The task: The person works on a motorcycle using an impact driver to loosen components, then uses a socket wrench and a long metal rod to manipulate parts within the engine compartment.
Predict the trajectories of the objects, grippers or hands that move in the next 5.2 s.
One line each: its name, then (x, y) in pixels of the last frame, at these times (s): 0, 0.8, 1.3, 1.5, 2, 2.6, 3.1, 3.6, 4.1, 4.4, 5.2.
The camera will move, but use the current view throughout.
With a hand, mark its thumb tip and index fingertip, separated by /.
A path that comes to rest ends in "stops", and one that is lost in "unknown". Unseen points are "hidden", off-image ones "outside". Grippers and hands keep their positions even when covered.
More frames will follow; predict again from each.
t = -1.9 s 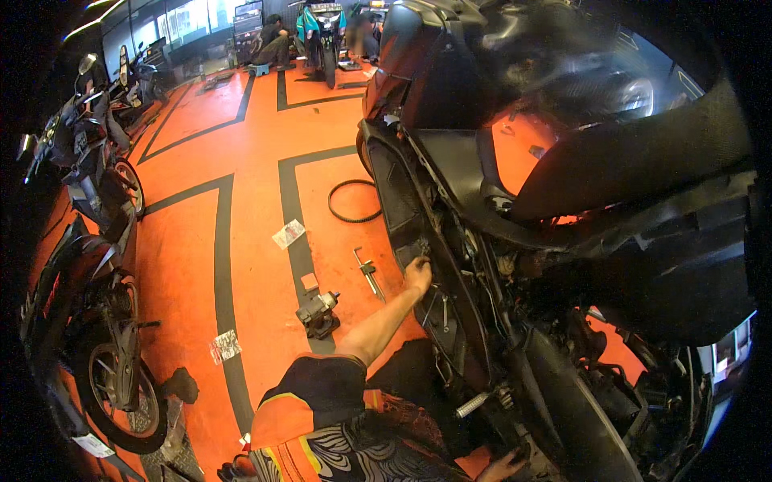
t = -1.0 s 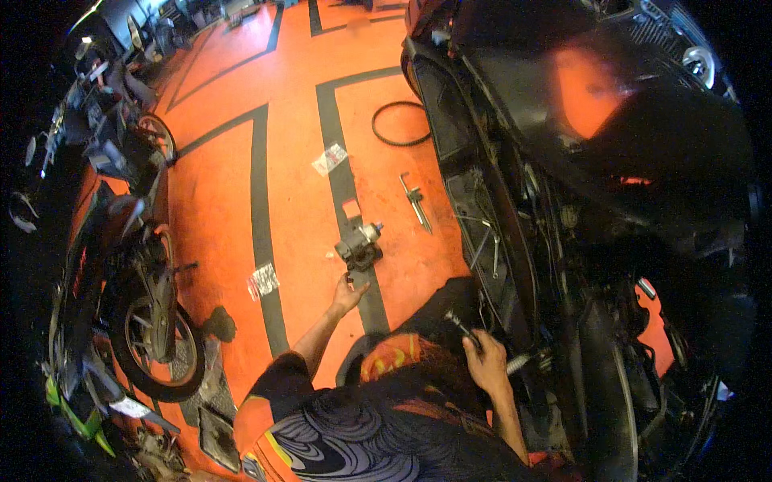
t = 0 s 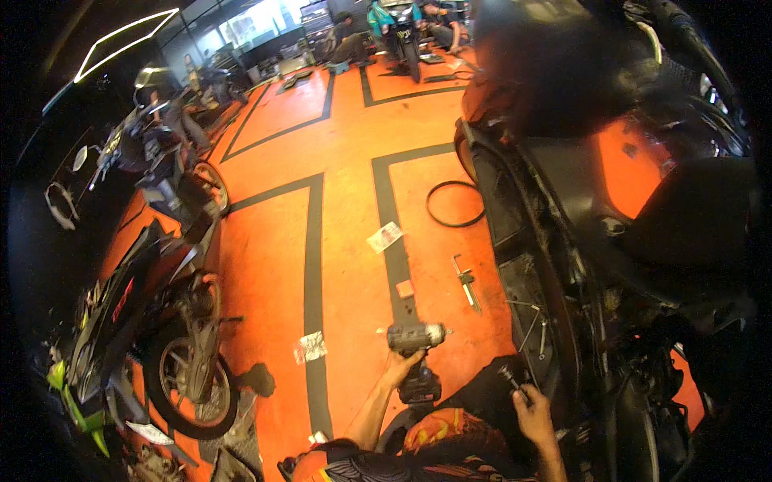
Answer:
cordless impact driver: (413, 340) (473, 358) (463, 343) (467, 334) (479, 329) (491, 331) (504, 335) (511, 335) (504, 333) (512, 326) (507, 314)
long metal socket extension: (515, 384) (540, 386) (509, 350) (513, 333) (522, 319) (525, 329) (532, 336) (537, 335) (530, 332) (532, 330) (526, 322)
left hand: (426, 351)/(422, 343) (460, 376)/(464, 340) (447, 354)/(456, 326) (454, 344)/(460, 319) (469, 339)/(474, 320) (475, 341)/(480, 327) (488, 346)/(494, 331) (496, 347)/(502, 332) (489, 341)/(499, 332) (493, 334)/(502, 327) (490, 320)/(501, 313)
right hand: (518, 394)/(521, 391) (547, 388)/(546, 383) (561, 416)/(571, 390) (559, 462)/(554, 449) (622, 390)/(616, 397) (627, 380)/(632, 368) (646, 393)/(638, 382) (639, 393)/(636, 384) (624, 393)/(635, 374) (630, 397)/(635, 381) (639, 393)/(635, 382)

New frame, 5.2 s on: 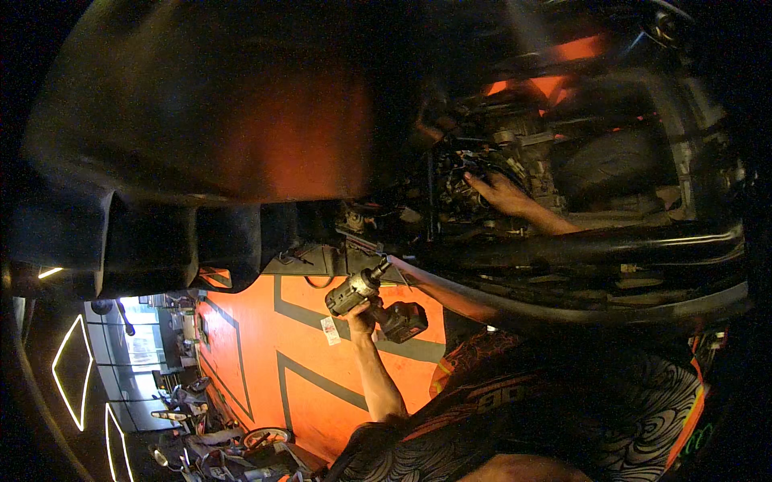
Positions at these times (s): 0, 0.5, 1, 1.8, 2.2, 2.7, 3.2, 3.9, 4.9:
cordless impact driver: (356, 294) (355, 275) (359, 280) (359, 285) (364, 287) (369, 284) stops
left hand: (365, 301)/(367, 288) (361, 285)/(361, 271) (372, 286)/(371, 275) (377, 291)/(377, 281) (381, 294)/(382, 284) (388, 286)/(391, 282) stops
right hand: (472, 176)/(475, 165) (473, 173)/(477, 175) (470, 183)/(477, 177) (462, 181)/(475, 173) (458, 179)/(476, 165) (461, 175)/(473, 161) (455, 178)/(469, 163) (453, 181)/(457, 162) (454, 174)/(456, 164)

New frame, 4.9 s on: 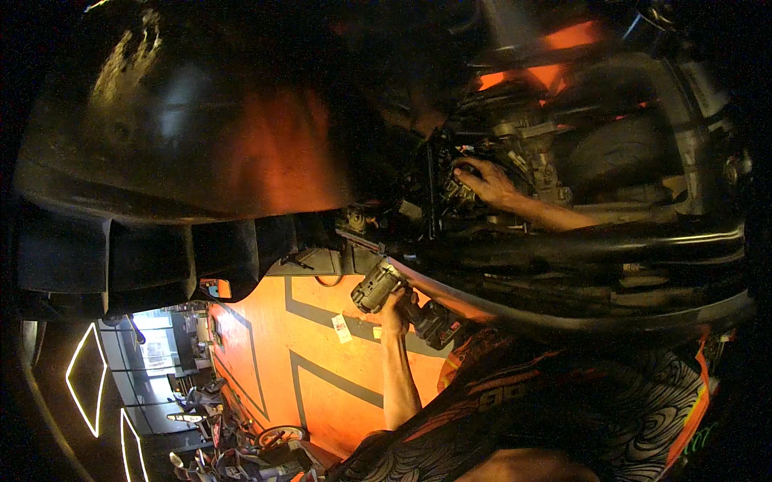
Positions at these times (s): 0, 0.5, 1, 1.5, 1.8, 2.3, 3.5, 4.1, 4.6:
left hand: (400, 289)/(403, 285) (398, 289)/(402, 282) (402, 291)/(406, 283) (403, 293)/(405, 282) (403, 292)/(407, 281) (406, 293)/(411, 284) (411, 284)/(414, 284) (409, 286)/(416, 279) (407, 284)/(415, 276)

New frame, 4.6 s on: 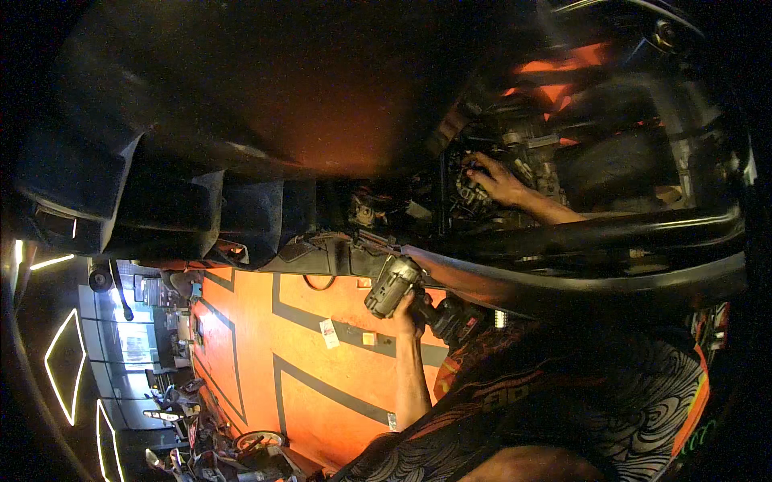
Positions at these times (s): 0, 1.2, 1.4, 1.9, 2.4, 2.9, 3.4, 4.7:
cordless impact driver: (394, 288) (386, 353) (388, 351) (414, 350) (416, 345) (416, 345) (416, 345) hidden
left hand: (409, 293)/(417, 284) (392, 353)/(386, 347) (407, 344)/(402, 343) (442, 344)/(444, 347) (455, 324)/(458, 325) (436, 268)/(424, 244) (426, 266)/(413, 265) (416, 254)/(407, 253)
right hand: (470, 174)/(468, 160) (475, 185)/(472, 158) (485, 174)/(486, 152) (510, 167)/(512, 149) (502, 178)/(501, 156) (475, 205)/(468, 197) (474, 214)/(462, 208) (463, 214)/(456, 207)

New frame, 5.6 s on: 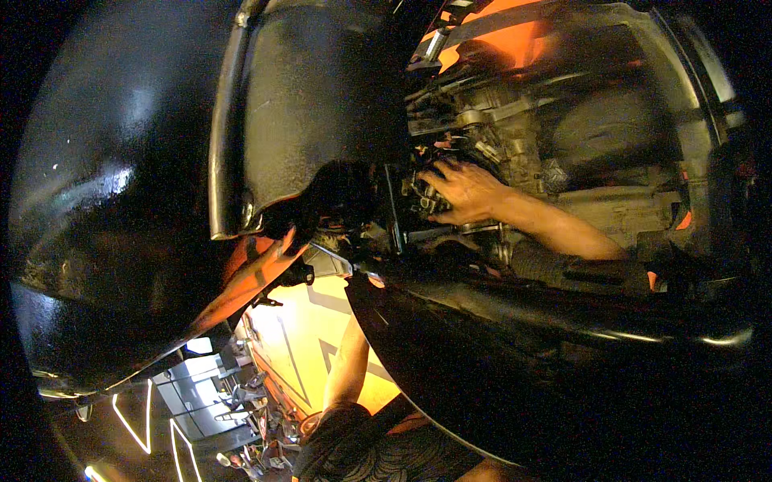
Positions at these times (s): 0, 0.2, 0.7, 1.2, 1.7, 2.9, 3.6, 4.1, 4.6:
left hand: (397, 283)/(396, 278) (396, 290)/(395, 286) (375, 325)/(380, 316) (366, 238)/(375, 218) (381, 250)/(379, 225) (386, 248)/(396, 236) (382, 225)/(376, 205) (322, 255)/(321, 249) (279, 366)/(283, 356)
right hand: (438, 220)/(423, 175) (434, 219)/(414, 174) (433, 216)/(420, 169) (428, 210)/(425, 159) (428, 213)/(421, 163) (429, 212)/(417, 161) (428, 210)/(418, 158) (439, 217)/(422, 163) (439, 215)/(449, 154)

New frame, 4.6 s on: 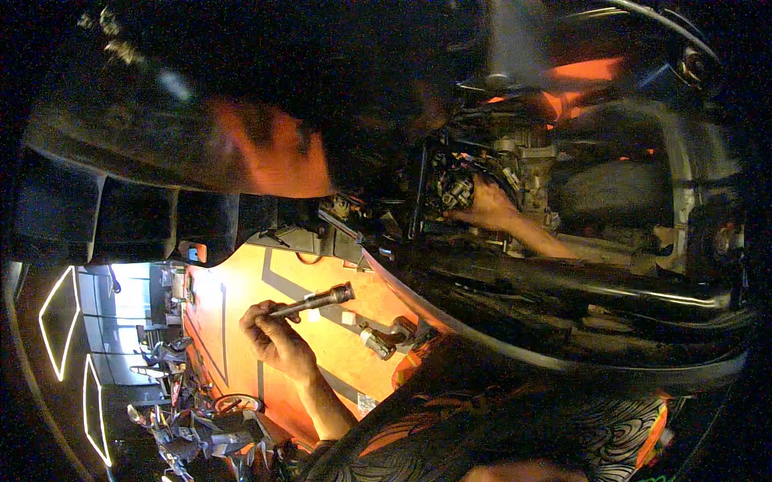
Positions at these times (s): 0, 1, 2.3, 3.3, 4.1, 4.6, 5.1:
long metal socket extension: (309, 302) (369, 280) hidden hidden hidden hidden hidden
left hand: (261, 315)/(267, 306) (342, 249)/(350, 251) (348, 233)/(346, 243) (356, 237)/(341, 241) (414, 246)/(424, 226) (456, 181)/(473, 166) (442, 182)/(463, 163)
right hand: (451, 219)/(473, 170) (461, 216)/(481, 166) (471, 182)/(474, 176) (466, 174)/(473, 172) (461, 193)/(471, 176) (457, 195)/(469, 165) (456, 202)/(477, 151)

